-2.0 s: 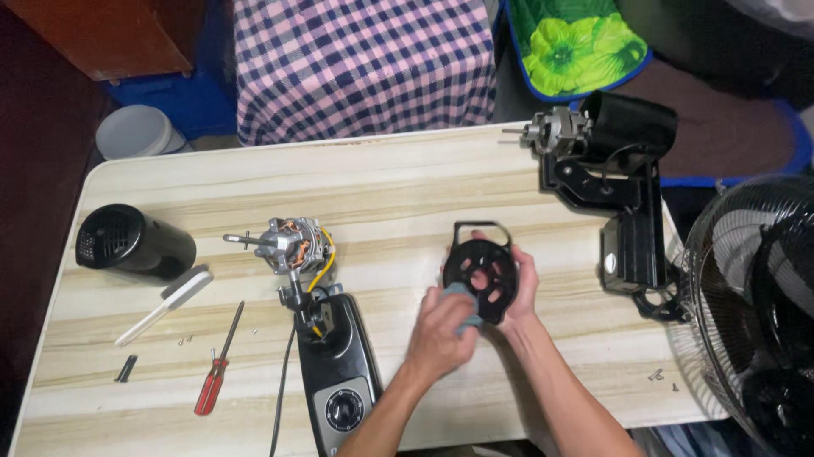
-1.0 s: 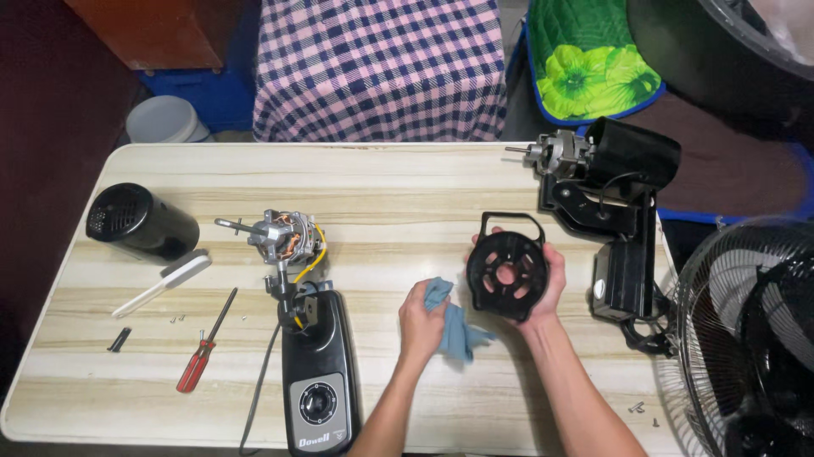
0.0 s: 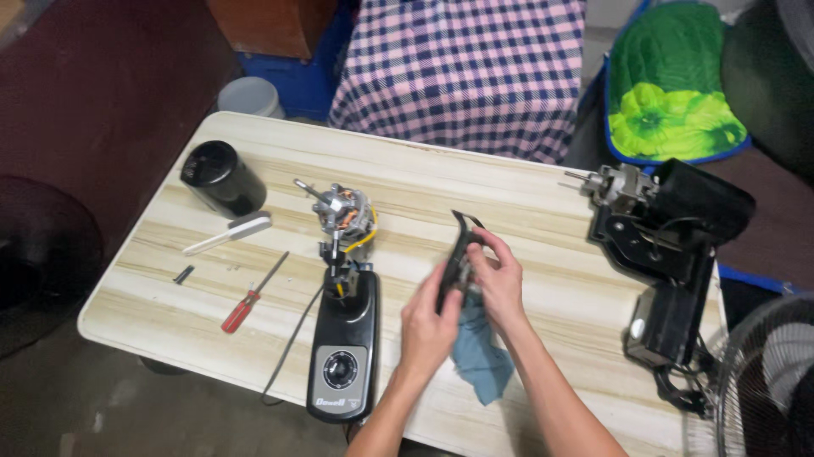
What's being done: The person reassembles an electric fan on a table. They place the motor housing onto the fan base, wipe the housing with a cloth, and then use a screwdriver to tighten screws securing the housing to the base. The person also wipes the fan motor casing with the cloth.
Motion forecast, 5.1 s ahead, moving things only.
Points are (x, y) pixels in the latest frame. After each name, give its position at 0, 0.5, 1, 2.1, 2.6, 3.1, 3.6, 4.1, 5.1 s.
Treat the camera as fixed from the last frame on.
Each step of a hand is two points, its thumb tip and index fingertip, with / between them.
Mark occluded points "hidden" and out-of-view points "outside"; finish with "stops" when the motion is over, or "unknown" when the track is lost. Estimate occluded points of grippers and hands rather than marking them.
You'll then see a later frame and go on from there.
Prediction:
black round motor cover plate with handle: (453, 264) (295, 190) (319, 203) stops
red-handled screwdriver: (252, 296) (252, 296) (252, 296) (251, 292) (232, 271) (230, 271) (205, 274) (182, 278) (201, 272)
left hand: (460, 295)/(439, 261) (286, 213)/(265, 188) (313, 225)/(311, 213) (250, 314)/(238, 301) (230, 293)/(223, 282) (213, 290)/(216, 273) (196, 293)/(194, 283) (177, 296)/(180, 286) (183, 288)/(190, 271)
right hand: (472, 250)/(479, 231) (332, 205)/(348, 156) (349, 211)/(367, 181) (349, 275)/(353, 274) (282, 284)/(281, 270) (297, 251)/(297, 248) (234, 258)/(235, 252) (183, 288)/(183, 285) (276, 243)/(276, 237)

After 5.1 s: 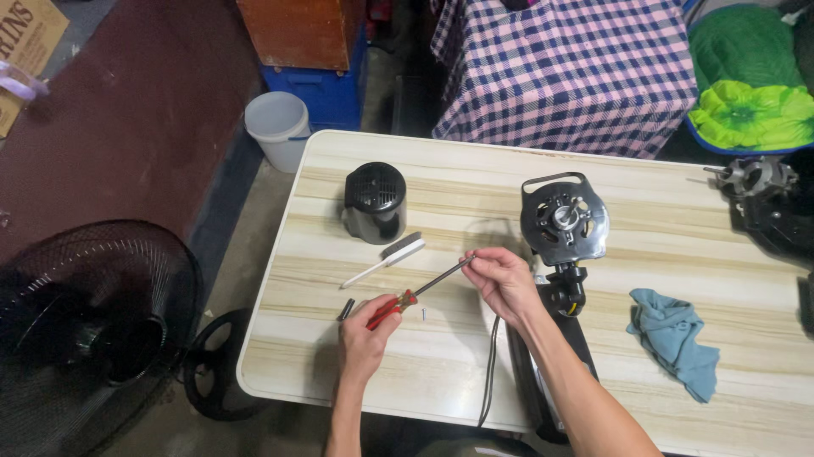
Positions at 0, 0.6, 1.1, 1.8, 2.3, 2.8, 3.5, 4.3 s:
red-handled screwdriver: (408, 298) (438, 239) (456, 213) (485, 195) (533, 173) (572, 157) (596, 149) (581, 149)
small silver screw: (469, 259) (527, 217) (541, 191) (559, 196) (579, 189) hidden hidden hidden
left hand: (397, 317)/(392, 298) (411, 244)/(422, 237) (438, 211)/(444, 211) (476, 190)/(469, 183) (541, 175)/(528, 159) (580, 159)/(567, 115) (599, 145)/(606, 109) (576, 129)/(582, 104)
right hand: (480, 260)/(480, 253) (527, 225)/(531, 207) (591, 200)/(603, 179) (574, 200)/(581, 178) (574, 201)/(580, 180) (574, 202)/(581, 181) (565, 223)/(581, 182) (561, 240)/(570, 197)

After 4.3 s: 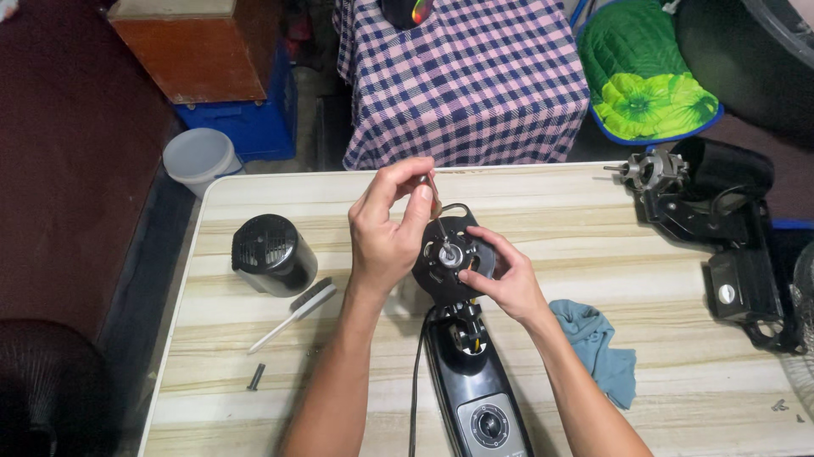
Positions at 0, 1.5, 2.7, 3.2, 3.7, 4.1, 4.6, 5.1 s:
black round motor cover plate with handle: (452, 258) (463, 260) (466, 268) (475, 269) (475, 259) (475, 252) (470, 253) (473, 261)
red-handled screwdriver: (434, 207) (447, 204) (450, 211) (435, 195) (441, 211) (436, 208) (432, 212) (439, 225)
left hand: (427, 185)/(425, 161) (441, 187)/(440, 165) (456, 202)/(444, 178) (445, 193)/(434, 163) (415, 184)/(430, 180) (392, 173)/(425, 183) (389, 172)/(428, 196) (416, 186)/(434, 202)

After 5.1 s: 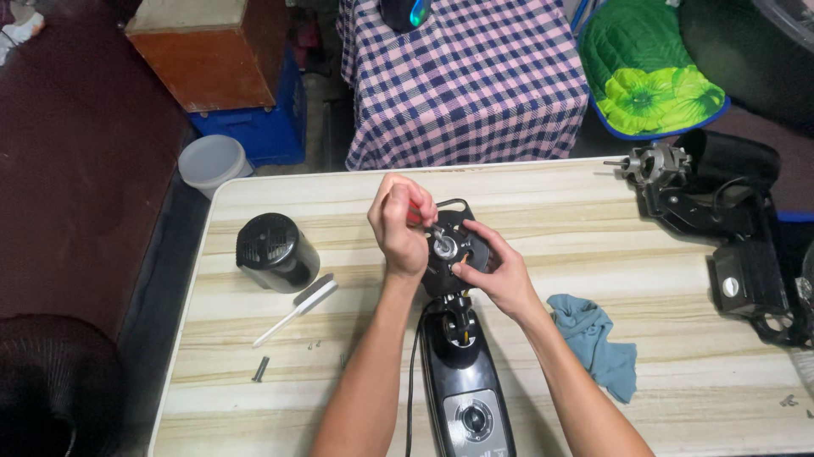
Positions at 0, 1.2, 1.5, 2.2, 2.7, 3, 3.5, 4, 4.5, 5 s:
red-handled screwdriver: (420, 218) (393, 225) (409, 221) (416, 219) (415, 218) (420, 214) (422, 208) (413, 210) (404, 207) (435, 199)
left hand: (396, 182)/(415, 197) (386, 205)/(379, 205) (410, 202)/(395, 201) (421, 200)/(404, 197) (421, 198)/(402, 198) (434, 199)/(405, 183) (435, 187)/(410, 182) (430, 186)/(413, 187) (420, 198)/(410, 195) (410, 179)/(428, 188)
right hand: (456, 269)/(463, 222) (439, 269)/(465, 226) stops

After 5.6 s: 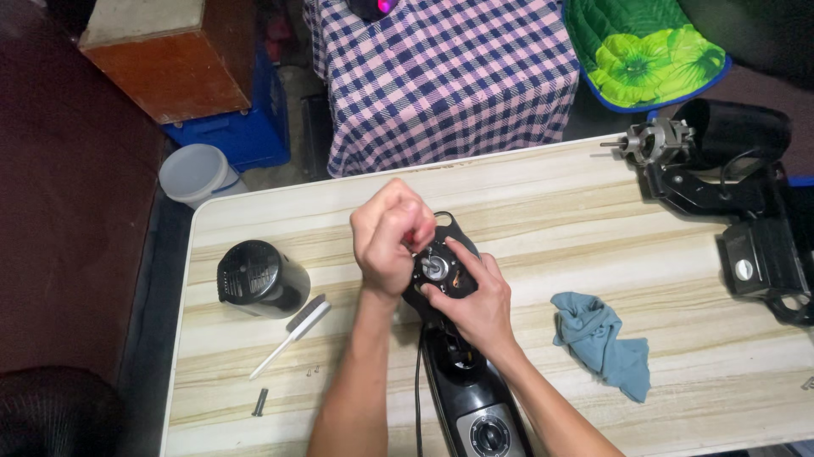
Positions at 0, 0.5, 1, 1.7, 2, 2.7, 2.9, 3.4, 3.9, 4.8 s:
left hand: (403, 206)/(414, 225) (368, 199)/(384, 210) (375, 192)/(389, 218) (372, 203)/(398, 228) (369, 186)/(399, 206) (372, 190)/(394, 217) (369, 185)/(383, 218) (380, 193)/(406, 218) (371, 187)/(411, 200) (366, 204)/(401, 209)
right hand: (427, 291)/(449, 241) (428, 288)/(451, 238) (429, 288)/(451, 238) (428, 291)/(452, 240) (429, 289)/(451, 237) (430, 290)/(451, 239) (430, 290)/(452, 238) (428, 290)/(450, 238) (426, 284)/(465, 224) (427, 289)/(466, 229)

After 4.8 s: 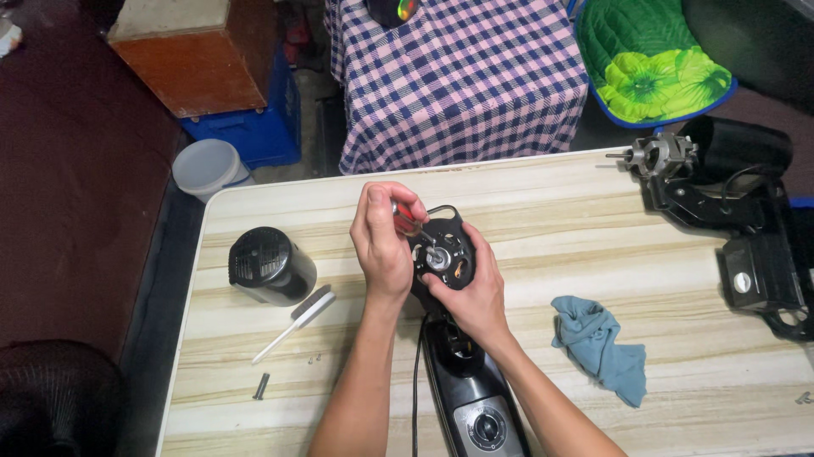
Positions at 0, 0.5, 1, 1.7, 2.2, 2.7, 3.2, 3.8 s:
red-handled screwdriver: (411, 226) (413, 224) (414, 210) (416, 224) (407, 214) (409, 209) (403, 219) (422, 220)
left hand: (373, 191)/(406, 199) (374, 195)/(408, 195) (386, 178)/(415, 200) (386, 192)/(412, 212) (370, 183)/(400, 194) (397, 166)/(412, 203) (377, 178)/(401, 210) (392, 188)/(422, 196)

